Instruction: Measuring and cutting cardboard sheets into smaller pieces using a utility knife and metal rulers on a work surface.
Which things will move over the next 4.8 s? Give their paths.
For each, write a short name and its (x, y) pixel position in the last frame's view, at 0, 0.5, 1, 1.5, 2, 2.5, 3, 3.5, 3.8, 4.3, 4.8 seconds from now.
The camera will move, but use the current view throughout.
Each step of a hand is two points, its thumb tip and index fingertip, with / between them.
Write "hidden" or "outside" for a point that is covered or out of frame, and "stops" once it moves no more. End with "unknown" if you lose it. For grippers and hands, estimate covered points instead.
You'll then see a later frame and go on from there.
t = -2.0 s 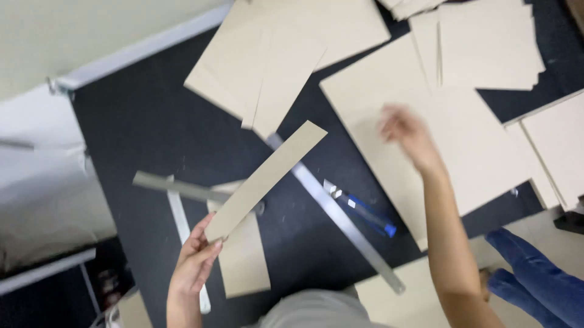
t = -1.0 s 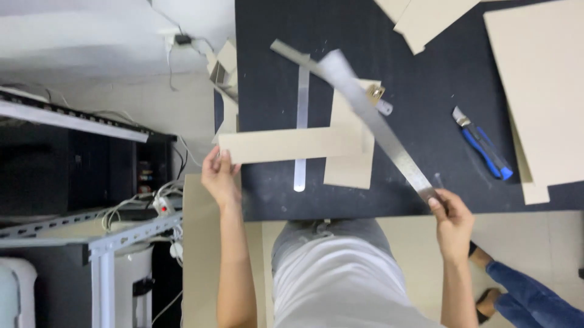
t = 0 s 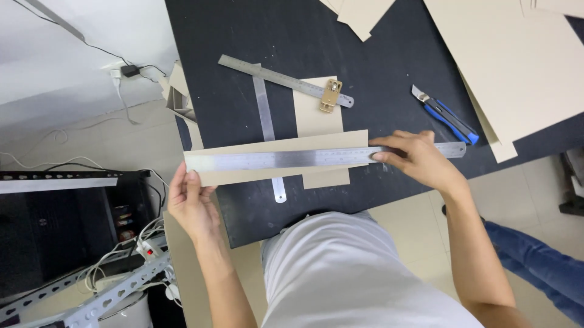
long narrow cardboard strip: (276, 157) (259, 164) (226, 171) (242, 161) (251, 161) (250, 160) (250, 160) (249, 155) stops
long steel ruler: (324, 158) (382, 112) (435, 85) stops
steel ruler with brass stop: (286, 81) (286, 81) (287, 85) (300, 115) (316, 124) (315, 124) (316, 121) (303, 128) (272, 172) (249, 194) (255, 183)
left hand: (190, 174)/(180, 164) (182, 184)/(177, 179) (143, 188)/(140, 182) (201, 113)/(189, 101) (238, 158)/(228, 149) (243, 163)/(232, 153) (242, 163)/(230, 153) (281, 162)/(244, 133) (329, 149)/(331, 154) (305, 177)/(307, 184) (299, 191)/(300, 193)
right hand: (376, 157)/(371, 147) (412, 139)/(415, 135) (343, 102)/(352, 90) (366, 116)/(365, 112) (393, 122)/(390, 119) (398, 119)/(395, 116) (408, 115)/(405, 112) (407, 119)/(402, 116) (362, 140)/(358, 132) (307, 165)/(321, 163) (310, 193)/(322, 186)

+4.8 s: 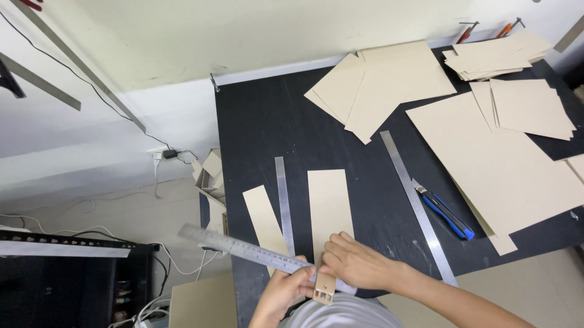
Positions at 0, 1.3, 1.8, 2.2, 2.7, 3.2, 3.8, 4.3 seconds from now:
steel ruler with brass stop: (269, 259) (259, 261) (250, 265) stops
left hand: (311, 270)/(311, 272) (314, 267)/(316, 270) (317, 252)/(315, 259) (320, 245)/(319, 259) (320, 245)/(321, 258) stops
right hand: (321, 272)/(333, 266) (325, 258)/(333, 258) (328, 246)/(331, 244) (337, 238)/(331, 242) (340, 236)/(336, 239) (337, 280)/(328, 221) (344, 273)/(334, 217) (344, 273)/(334, 221)

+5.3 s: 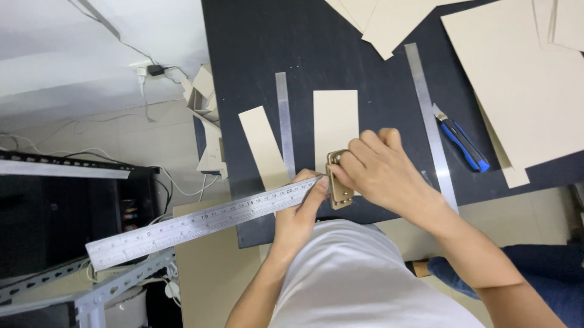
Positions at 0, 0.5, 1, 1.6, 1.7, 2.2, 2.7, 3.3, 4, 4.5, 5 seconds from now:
long narrow cardboard strip: (268, 159) (268, 159) (268, 159) (268, 159) (268, 159) (244, 165) (320, 143) (283, 124) (272, 104) (255, 162) (265, 159)
steel ruler with brass stop: (242, 211) (277, 188) (306, 200) (295, 245) (261, 194) (165, 228) (180, 168) (169, 169) (162, 172) (193, 167) (225, 153)
wide rectangular cardboard piece: (336, 129) (336, 129) (336, 129) (336, 129) (336, 129) (336, 129) (306, 118) (258, 73) stops
left hand: (325, 182)/(327, 192) (325, 183)/(330, 189) (340, 183)/(342, 182) (303, 188)/(300, 189) (265, 200)/(266, 207) (182, 266)/(168, 255) (171, 213)/(165, 193) (167, 211)/(163, 190) (159, 215)/(154, 192) (167, 199)/(175, 188) (207, 170)/(211, 156)
right hand: (328, 168)/(351, 166) (342, 175)/(354, 170) (358, 164)/(355, 168) (313, 165)/(315, 177) (279, 174)/(287, 191) (249, 195)/(246, 158) (327, 175)/(334, 148) (303, 147)/(304, 137) (300, 111)/(294, 105) (273, 152)/(270, 142) (303, 142)/(313, 127)

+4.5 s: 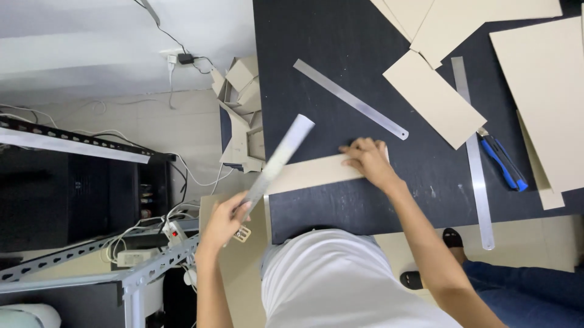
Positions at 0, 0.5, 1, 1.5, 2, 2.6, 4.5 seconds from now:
steel ruler with brass stop: (272, 173) (297, 162) (300, 168) (293, 173) stops
left hand: (248, 204)/(252, 193) (280, 177)/(284, 163) (267, 174)/(227, 158) (249, 182)/(236, 163) (251, 179)/(238, 165) (250, 179)/(237, 165) (331, 179)/(343, 161)
right hand: (345, 164)/(341, 154) (369, 156)/(381, 142) (369, 149)/(383, 142) (350, 162)/(372, 151) (349, 161)/(372, 151) (349, 163)/(371, 152) outside

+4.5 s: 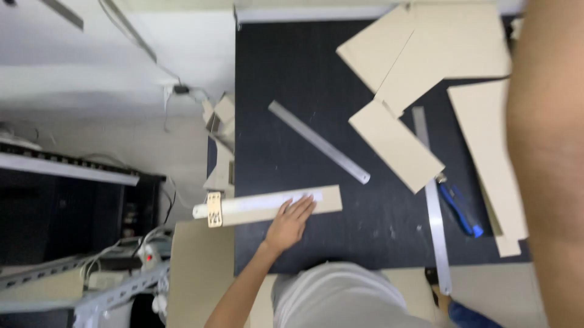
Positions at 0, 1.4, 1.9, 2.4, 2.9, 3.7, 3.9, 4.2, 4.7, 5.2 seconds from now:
blue utility knife: (459, 207) (459, 207) (459, 207) (450, 225) (341, 204) (326, 223) (327, 222) (326, 217) (333, 197) (342, 198)
small cardboard scrap: hidden (321, 203) (321, 203) (324, 205) (322, 204) (322, 204) (323, 203) (323, 201) (323, 202) (336, 205)
left hand: (303, 220)/(316, 203) (305, 217)/(318, 210) (309, 216)/(324, 208) (302, 219)/(325, 205) (310, 212)/(326, 204) (310, 214)/(326, 205) (309, 214)/(326, 205) (309, 214)/(326, 205) (310, 212)/(326, 205) (245, 202)/(229, 185)
right hand: (388, 7)/outside (323, 221)/(322, 212) (325, 222)/(330, 221) (455, 246)/(466, 245) (332, 218)/(332, 209) (330, 252)/(333, 229) (333, 249)/(333, 226) (333, 245)/(332, 223) (322, 221)/(348, 200) (337, 221)/(350, 207)

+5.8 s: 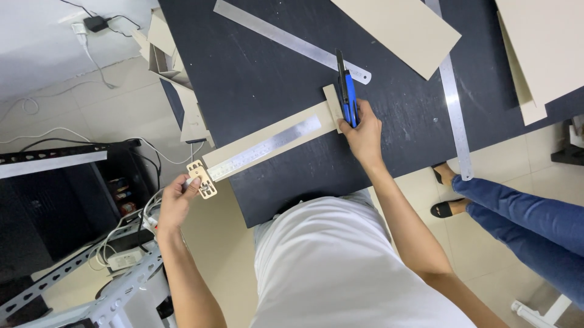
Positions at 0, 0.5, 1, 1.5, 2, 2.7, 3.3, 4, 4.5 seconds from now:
steel ruler with brass stop: (253, 154) (256, 155) (255, 157) (255, 157) (255, 157) (255, 157) (255, 157) (255, 157) (245, 105)
blue utility knife: (347, 91) (344, 94) (337, 98) (326, 102) (332, 103) (349, 142) (341, 110) (417, 97) (456, 84)
small cardboard scrap: (333, 105) (328, 108) (329, 105) (319, 108) (321, 113) (324, 118) (325, 114) (396, 102) (499, 100)
left hand: (200, 179)/(200, 184) (215, 175)/(202, 171) (303, 153)/(313, 133) (313, 143)/(328, 124) (313, 145)/(328, 124) (313, 145)/(327, 124) (311, 148)/(324, 123) (243, 162)/(197, 139) (213, 148)/(193, 139)
right hand: (341, 124)/(352, 104) (339, 126)/(347, 108) (338, 129)/(345, 107) (328, 132)/(346, 95) (327, 138)/(354, 91) (355, 166)/(346, 141) (336, 138)/(349, 99) (395, 122)/(417, 106) (423, 104)/(449, 92)

